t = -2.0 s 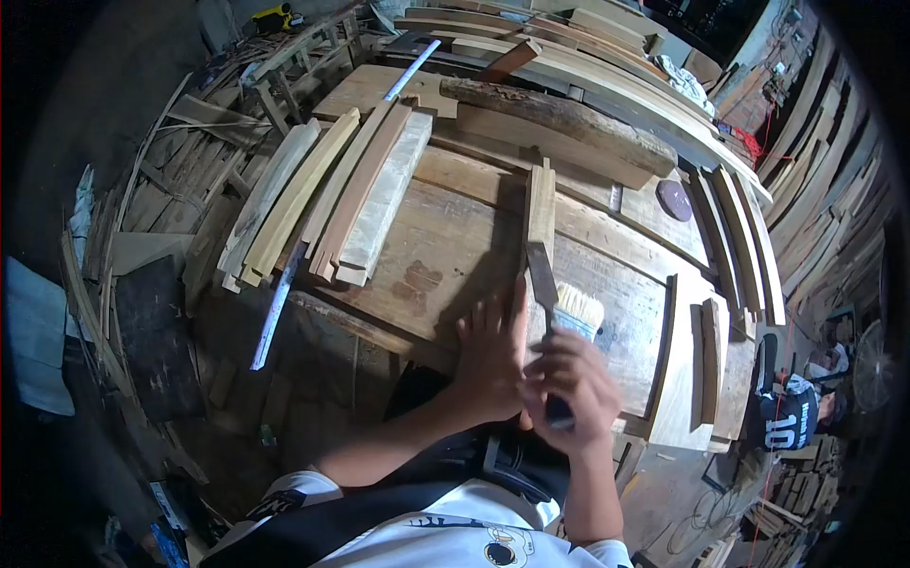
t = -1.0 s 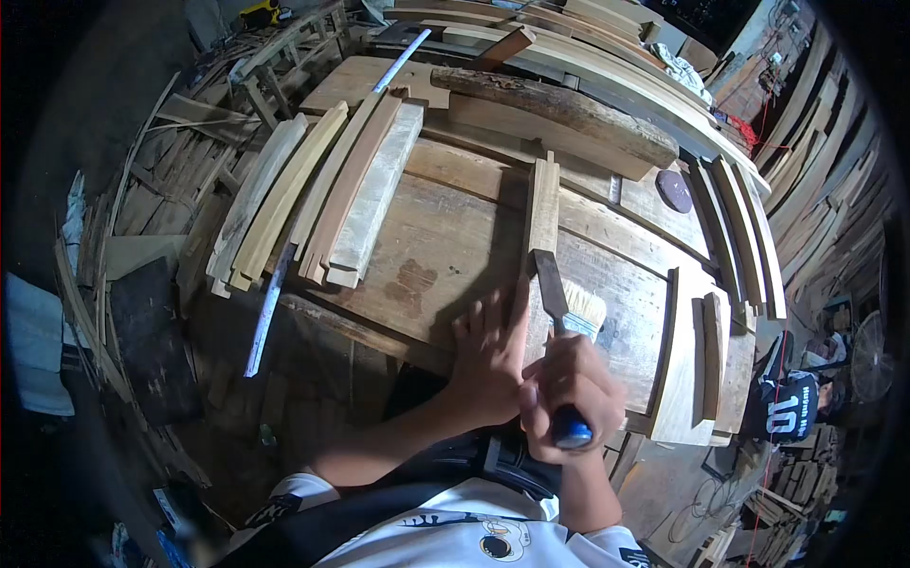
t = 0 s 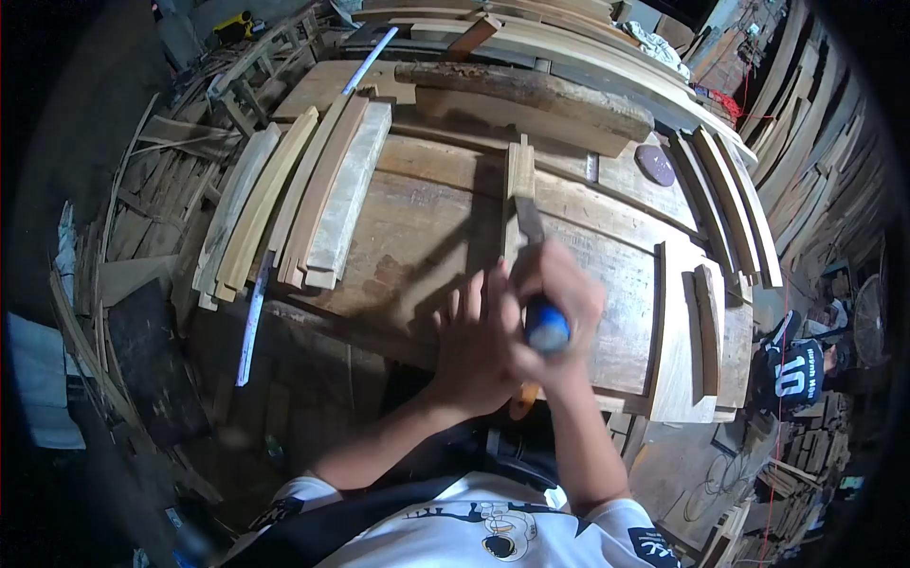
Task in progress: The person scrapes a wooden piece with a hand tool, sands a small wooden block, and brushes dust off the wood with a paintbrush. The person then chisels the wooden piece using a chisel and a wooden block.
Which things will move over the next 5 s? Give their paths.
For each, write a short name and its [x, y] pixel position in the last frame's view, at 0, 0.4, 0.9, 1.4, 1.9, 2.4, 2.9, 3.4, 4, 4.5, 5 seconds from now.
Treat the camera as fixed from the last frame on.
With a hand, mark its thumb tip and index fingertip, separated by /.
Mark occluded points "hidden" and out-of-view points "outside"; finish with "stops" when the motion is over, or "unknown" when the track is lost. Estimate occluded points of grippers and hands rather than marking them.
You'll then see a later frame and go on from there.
blue-handled chisel: [536, 250] [545, 236] [549, 250] [573, 290] [530, 294] [535, 292] [542, 264] [534, 271] [537, 269] [559, 298] [549, 283]
long wooden piece with tenons: [516, 234] [516, 234] [516, 234] [516, 234] [516, 234] [516, 234] [516, 234] [516, 234] [513, 242] [539, 250] [537, 246]
left hand: [535, 349]/[499, 265] [534, 353]/[499, 263] [536, 348]/[501, 264] [537, 346]/[501, 266] [526, 353]/[502, 272] [523, 347]/[506, 268] [527, 346]/[511, 269] [528, 349]/[503, 273] [518, 330]/[502, 269] [555, 376]/[548, 292] [538, 374]/[527, 299]
right hand: [503, 281]/[526, 302] [513, 273]/[531, 286] [554, 276]/[578, 257] [568, 359]/[584, 345] [527, 392]/[520, 368] [526, 392]/[525, 376] [525, 355]/[527, 340] [511, 360]/[510, 345] [511, 357]/[510, 337] [520, 389]/[527, 347] [516, 365]/[513, 330]

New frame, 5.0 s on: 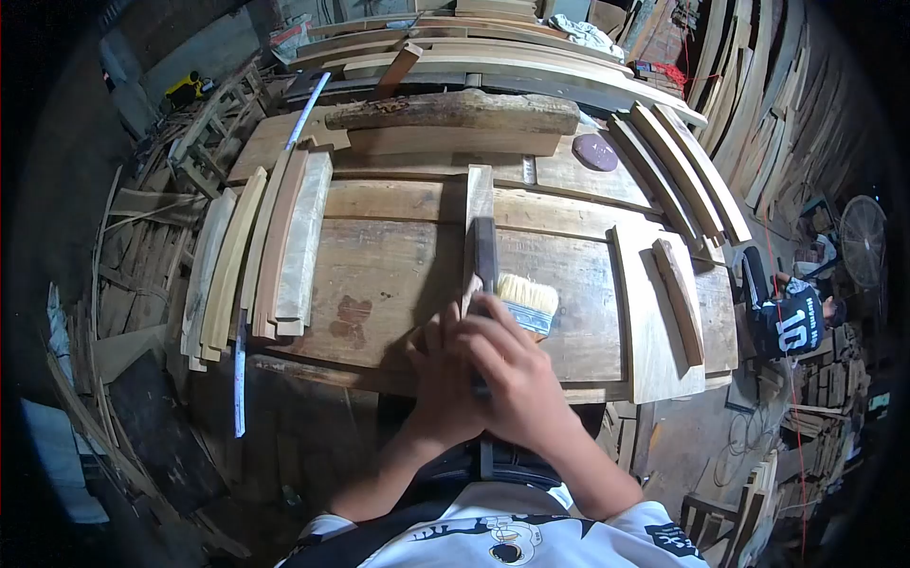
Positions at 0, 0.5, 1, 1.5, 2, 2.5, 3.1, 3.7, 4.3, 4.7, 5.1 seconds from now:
blue-handled chisel: [486, 294] [483, 277] [476, 260] [488, 281] [487, 285] [456, 299] [423, 304] [381, 307] [384, 286] [386, 290] [395, 278]
long wooden piece with tenons: [478, 260] [477, 260] [480, 263] [485, 275] [485, 275] [485, 275] [488, 277] [454, 303] stops
paintbrush with orange handle: [523, 324] [523, 324] [523, 324] [523, 324] [523, 324] [548, 312] stops
left hand: [504, 380]/[474, 312] [499, 375]/[471, 309] [500, 369]/[467, 307] [502, 386]/[488, 287] [502, 372]/[512, 307] [454, 353]/[437, 303] [433, 346]/[394, 294] [378, 309]/[360, 272] [383, 242]/[380, 271] [382, 231]/[382, 277] [401, 222]/[397, 273]
right hand: [472, 376]/[458, 344] [469, 357]/[466, 326] [461, 331]/[460, 308] [474, 360]/[477, 293] [471, 423]/[518, 341] [490, 403]/[540, 320] [484, 386]/[502, 328] [461, 431]/[482, 347] [523, 490]/[506, 442] unknown

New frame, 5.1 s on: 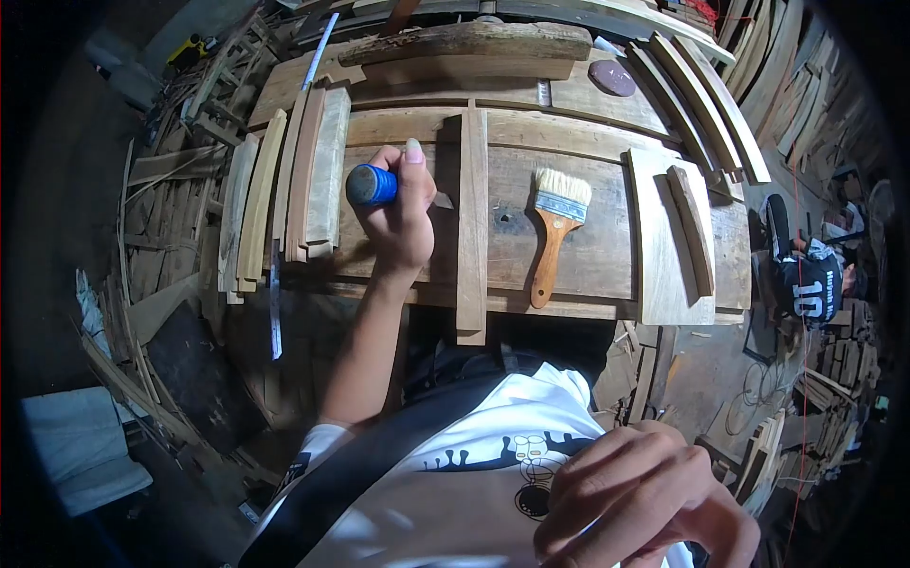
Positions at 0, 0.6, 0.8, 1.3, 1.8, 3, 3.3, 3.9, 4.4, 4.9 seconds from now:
blue-handled chisel: [409, 195] [418, 195] [423, 198] [419, 200] [423, 184] [437, 176] [422, 128] [469, 66] [472, 60] [471, 51]
short wooden block: [692, 230] [692, 230] [692, 230] [692, 230] [692, 230] [667, 213] [659, 207] stops
left hand: [412, 146]/[412, 190] [427, 147]/[425, 191] [438, 154]/[434, 197] [431, 156]/[426, 198] [434, 138]/[423, 180] [455, 131]/[443, 172] [441, 65]/[422, 114] [509, 8]/[494, 36] [530, 10]/[501, 24] outside/[504, 16]
right hand: outside outside outside [580, 334]/[589, 279] [683, 267]/[713, 238] [678, 255]/[687, 228] [673, 254]/[681, 225] [674, 252]/[681, 226] [672, 249]/[680, 224] [669, 256]/[679, 227]

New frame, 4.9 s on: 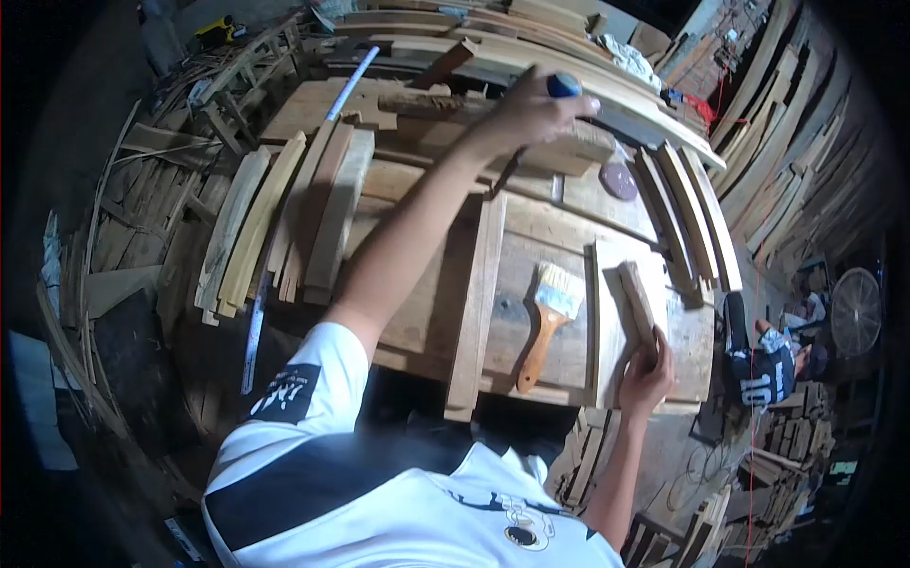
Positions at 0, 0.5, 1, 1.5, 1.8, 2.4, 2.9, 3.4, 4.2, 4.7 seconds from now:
blue-handled chisel: [526, 145] [531, 147] [526, 146] [533, 168] [528, 171] [536, 173] [538, 174] [538, 173] [533, 174] [538, 193]
short wooden block: [640, 314] [640, 304] [638, 300] [636, 302] [636, 301] [715, 89] [632, 115] [631, 122] [684, 108] [674, 134]
left hand: [600, 112]/[566, 120] [608, 110]/[574, 120] [615, 108]/[576, 118] [626, 148]/[590, 149] [623, 158]/[592, 149] [624, 164]/[592, 154] [621, 165]/[592, 163] [623, 167]/[604, 163] [628, 160]/[597, 157] [633, 198]/[607, 189]
right hand: [643, 354]/[656, 329] [646, 351]/[659, 322] [644, 347]/[659, 320] [643, 346]/[659, 324] [646, 335]/[660, 320] [702, 135]/[713, 134] [666, 155]/[678, 140] [665, 160]/[676, 142] [676, 142]/[682, 136] [676, 167]/[685, 149]

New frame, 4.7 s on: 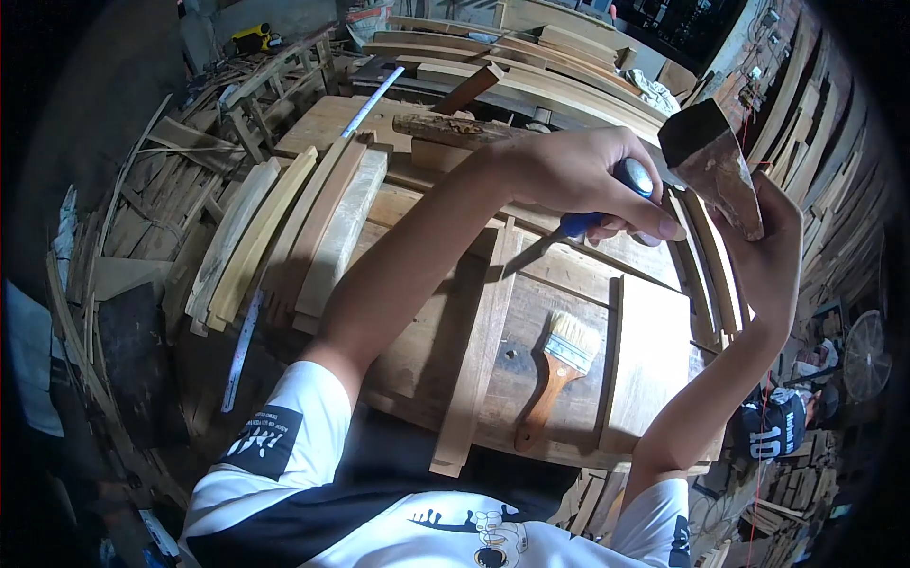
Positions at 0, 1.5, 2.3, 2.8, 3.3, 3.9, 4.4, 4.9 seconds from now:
blue-handled chisel: [557, 234] [564, 240] [556, 248] [558, 247] [555, 251] [472, 206] [446, 215] [437, 216]
short wooden block: [717, 170] [681, 174] [647, 183] [711, 178] [744, 153] [689, 171] [632, 342] [635, 364]
left hand: [669, 245]/[638, 233] [691, 249]/[650, 236] [671, 251]/[620, 227] [673, 252]/[624, 229] [664, 254]/[615, 249] [496, 109]/[461, 150] [419, 126]/[408, 165] [398, 130]/[398, 171]
right hand: [713, 210]/[724, 189] [698, 214]/[721, 204] [680, 224]/[697, 200] [692, 216]/[698, 183] [696, 200]/[702, 179] [715, 219]/[738, 196] [643, 366]/[655, 371] unknown

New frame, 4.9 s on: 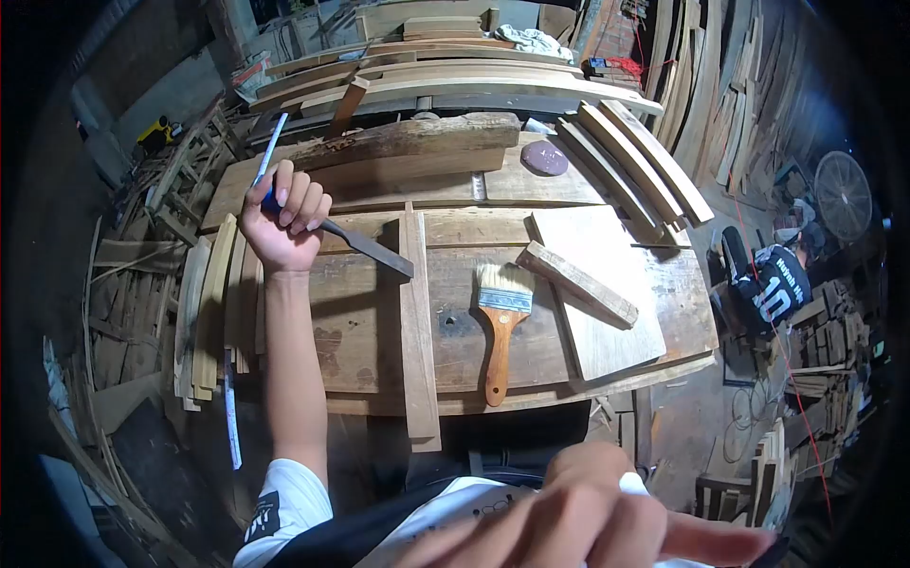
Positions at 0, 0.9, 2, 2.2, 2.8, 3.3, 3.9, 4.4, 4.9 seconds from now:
blue-handled chisel: [327, 226] [326, 227] [368, 315] [367, 324] [389, 334] stops
paintbrush with orange handle: [502, 321] [502, 321] [506, 334] [513, 327] [519, 345] [579, 363] [512, 367] [416, 315] [405, 284]
left hand: [261, 172]/[275, 202] [256, 180]/[270, 206] [400, 376]/[381, 369] [394, 379]/[385, 367] [308, 530]/[161, 517] [433, 535]/outside [423, 470]/[293, 399] [424, 324]/[419, 294] [415, 284]/[409, 261]

